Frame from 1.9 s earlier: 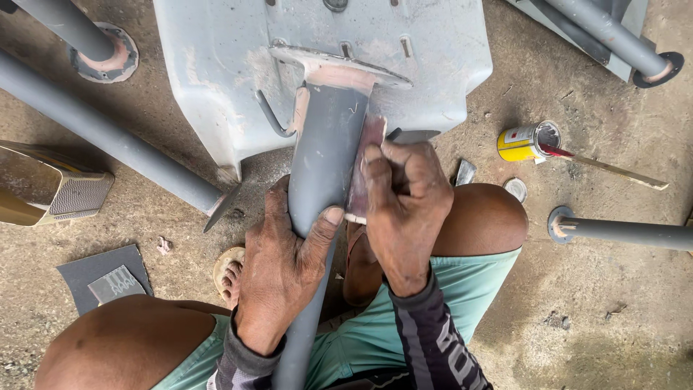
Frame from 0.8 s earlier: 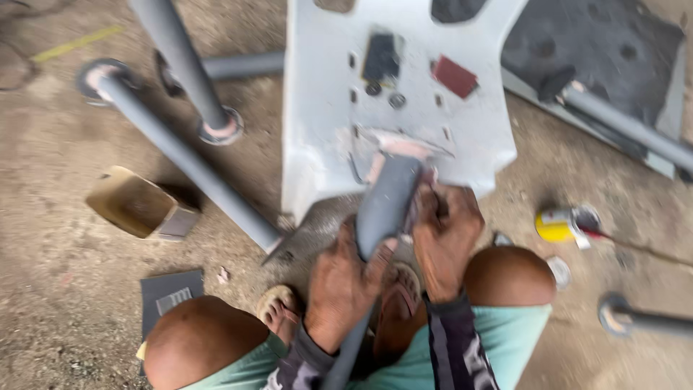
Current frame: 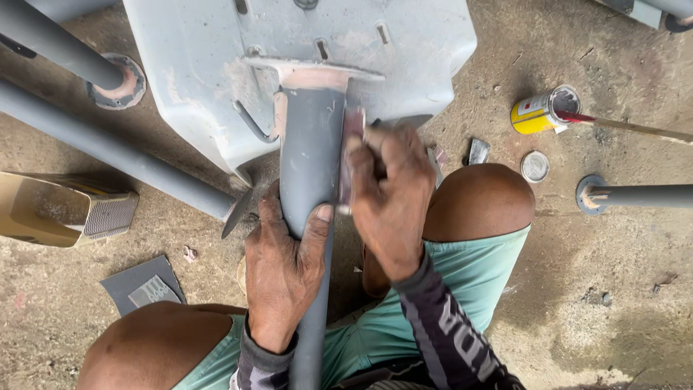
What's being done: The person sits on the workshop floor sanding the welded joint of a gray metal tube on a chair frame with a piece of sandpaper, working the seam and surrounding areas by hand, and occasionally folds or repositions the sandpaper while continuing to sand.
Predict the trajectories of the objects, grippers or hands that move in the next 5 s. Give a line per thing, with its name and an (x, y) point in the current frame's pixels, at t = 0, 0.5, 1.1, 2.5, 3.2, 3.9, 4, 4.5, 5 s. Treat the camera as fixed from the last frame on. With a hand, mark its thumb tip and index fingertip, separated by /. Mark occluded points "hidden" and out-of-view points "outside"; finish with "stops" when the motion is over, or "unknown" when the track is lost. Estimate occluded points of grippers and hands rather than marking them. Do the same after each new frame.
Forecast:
gray metal tube with round flange and hooks: (306, 190) (301, 192) (305, 189) (344, 215) (358, 211) (357, 212) stops
folded maroon sandpaper: (350, 157) (352, 172) (409, 95) (400, 120) (391, 121) (426, 131) (429, 128) (415, 140) (379, 138)
left hand: (324, 206)/(289, 181) (314, 205)/(281, 177) (310, 207)/(301, 182) (310, 231)/(349, 195) (325, 225)/(359, 195) (325, 225)/(367, 207) (324, 226)/(367, 207) (322, 224)/(369, 213) (317, 224)/(364, 226)
right hand: (361, 137)/(364, 138) (358, 139)/(363, 136) (408, 110)/(406, 86) (419, 131)/(430, 122) (442, 133)/(418, 127) (439, 151)/(447, 130) (441, 149)/(448, 125) (430, 145)/(431, 137) (419, 151)/(418, 139)

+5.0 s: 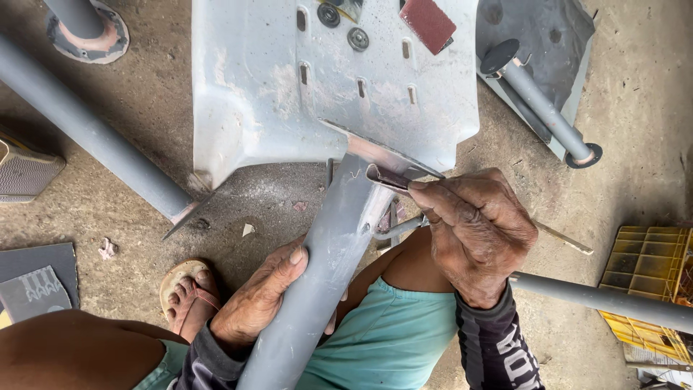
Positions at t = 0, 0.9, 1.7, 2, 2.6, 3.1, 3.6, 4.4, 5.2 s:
gray metal tube with round flange and hooks: (332, 247) (334, 246) (338, 246) (339, 247) (337, 248) (338, 248) (329, 243) (301, 221) (321, 226)
folded maroon sandpaper: (390, 180) (395, 184) (406, 187) (399, 186) (404, 185) (408, 189) (465, 244) (343, 224) (373, 203)
left hand: (299, 248)/(338, 261) (299, 249)/(336, 261) (303, 246)/(338, 261) (304, 248)/(340, 254) (305, 246)/(341, 248) (304, 248)/(338, 254) (298, 248)/(335, 251) (304, 229)/(285, 202) (327, 244)/(295, 206)
right hand: (421, 202)/(428, 191) (426, 203)/(427, 190) (432, 207)/(425, 191) (436, 211)/(428, 199) (426, 199)/(432, 190) (430, 206)/(432, 197) (466, 255)/(481, 211) (355, 207)/(363, 210) (388, 191)/(392, 214)

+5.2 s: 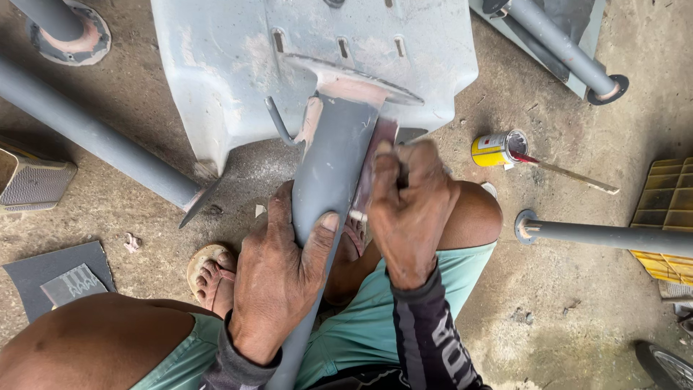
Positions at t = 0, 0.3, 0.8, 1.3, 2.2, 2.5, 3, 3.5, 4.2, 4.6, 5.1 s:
gray metal tube with round flange and hooks: (322, 197) (325, 199) (319, 195) (321, 196) (323, 197) (322, 195) (311, 204) (326, 208) (332, 212) stops
folded maroon sandpaper: (371, 168) (372, 176) (384, 152) (375, 150) (373, 175) (395, 185) (433, 183) (446, 151) (391, 180) (395, 176) (387, 181)
left hand: (328, 214)/(295, 181) (334, 219)/(292, 184) (330, 214)/(293, 178) (327, 216)/(291, 181) (332, 221)/(288, 181) (328, 216)/(292, 178) (282, 215)/(302, 196) (288, 225)/(328, 203) (290, 228)/(333, 208) (292, 226)/(335, 210) (296, 226)/(335, 213)
right hand: (385, 154)/(392, 178) (391, 147)/(399, 167) (399, 153)/(400, 165) (384, 151)/(387, 169) (392, 141)/(392, 162) (413, 163)/(409, 177) (457, 190)/(439, 160) (448, 167)/(445, 141) (404, 183)/(403, 160) (413, 186)/(408, 169) (413, 187)/(411, 169)

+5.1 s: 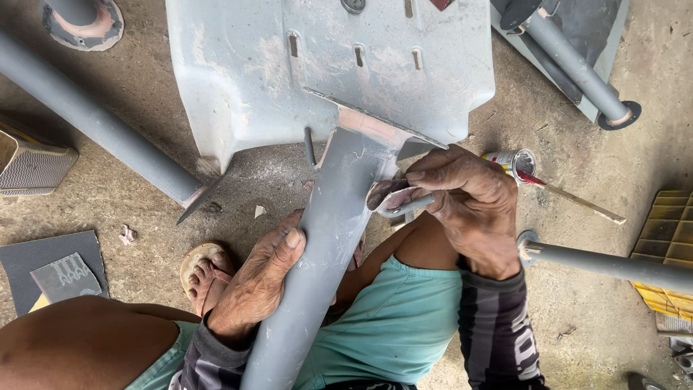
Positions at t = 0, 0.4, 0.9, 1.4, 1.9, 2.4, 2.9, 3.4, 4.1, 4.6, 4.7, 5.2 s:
gray metal tube with round flange and hooks: (332, 223) (337, 224) (336, 224) (317, 229) (307, 227) (304, 227) (305, 225) (308, 225) (297, 223) (310, 244) stops
folded maroon sandpaper: (392, 196) (403, 198) (404, 197) (386, 178) (377, 186) (376, 173) (375, 169) (376, 177) (370, 157) (355, 218) (356, 221) (381, 222)
left hand: (295, 235)/(335, 223) (304, 238)/(334, 222) (304, 237)/(334, 223) (288, 239)/(321, 223) (271, 233)/(306, 218) (267, 232)/(305, 222) (267, 228)/(306, 220) (270, 231)/(304, 213) (262, 232)/(299, 218) (325, 241)/(333, 180) (338, 242)/(354, 179) (331, 231)/(341, 174)
right hand: (419, 204)/(418, 186) (426, 202)/(425, 185) (422, 205)/(430, 188) (411, 200)/(419, 185) (392, 200)/(398, 186) (394, 193)/(397, 181) (389, 192)/(398, 178) (387, 195)/(400, 183) (398, 192)/(407, 184) (350, 240)/(371, 198) (350, 241)/(370, 201) (376, 237)/(392, 202)

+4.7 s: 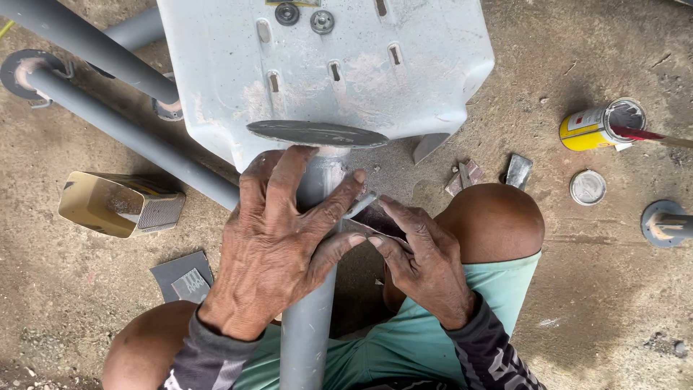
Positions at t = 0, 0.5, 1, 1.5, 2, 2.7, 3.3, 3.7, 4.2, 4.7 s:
gray metal tube with round flange and hooks: (316, 247) (313, 246) (317, 232) (316, 236) (310, 229) (311, 225) (315, 221) (316, 225) (318, 226) (309, 223)
folded maroon sandpaper: (378, 221) (402, 220) (419, 222) (331, 225) (319, 217) (326, 194) (332, 183) (330, 204) (333, 217) (327, 189)
left hand: (352, 244)/(349, 185) (343, 234)/(331, 183) (333, 239)/(296, 198) (302, 227)/(326, 208) (301, 229)/(319, 200) (300, 231)/(317, 205) (304, 227)/(318, 206) (303, 229)/(321, 206) (305, 232)/(318, 204) (301, 228)/(316, 205)
right hand: (377, 241)/(387, 200) (399, 234)/(411, 198) (426, 246)/(428, 205) (337, 263)/(349, 213) (309, 262)/(326, 209) (324, 243)/(334, 197) (330, 234)/(338, 183) (325, 243)/(329, 184) (323, 244)/(330, 212) (317, 243)/(333, 195)

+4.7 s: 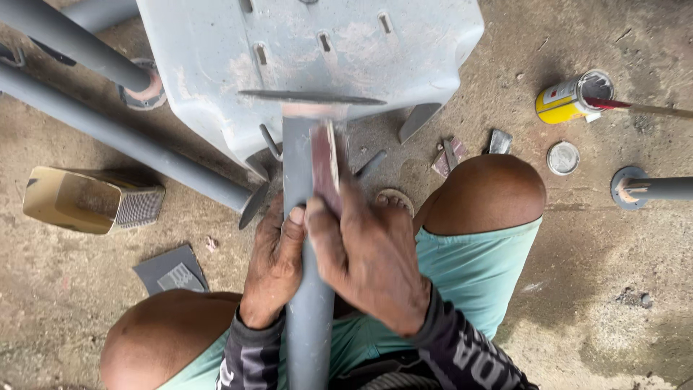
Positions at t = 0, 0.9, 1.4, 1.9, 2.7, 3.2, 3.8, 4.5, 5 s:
gray metal tube with round flange and hooks: (304, 204) (321, 200) (316, 200) (319, 198) (324, 203) (312, 208) (304, 210) (270, 203) (277, 205)
folded maroon sandpaper: (325, 165) (327, 182) (311, 160) (320, 165) (327, 181) (327, 183) (322, 188) (299, 177) (282, 169)
left hand: (298, 208)/(309, 186) (315, 207)/(322, 182) (315, 206)/(320, 182) (319, 206)/(323, 186) (311, 204)/(321, 183) (300, 215)/(311, 188) (292, 225)/(300, 196) (287, 218)/(268, 194) (271, 212)/(292, 193)
right hand: (318, 220)/(331, 170) (330, 207)/(330, 133) (327, 210)/(330, 133) (331, 211)/(335, 134) (334, 204)/(338, 137) (325, 223)/(337, 176) (315, 199)/(335, 137) (271, 265)/(286, 194) (295, 227)/(319, 161)

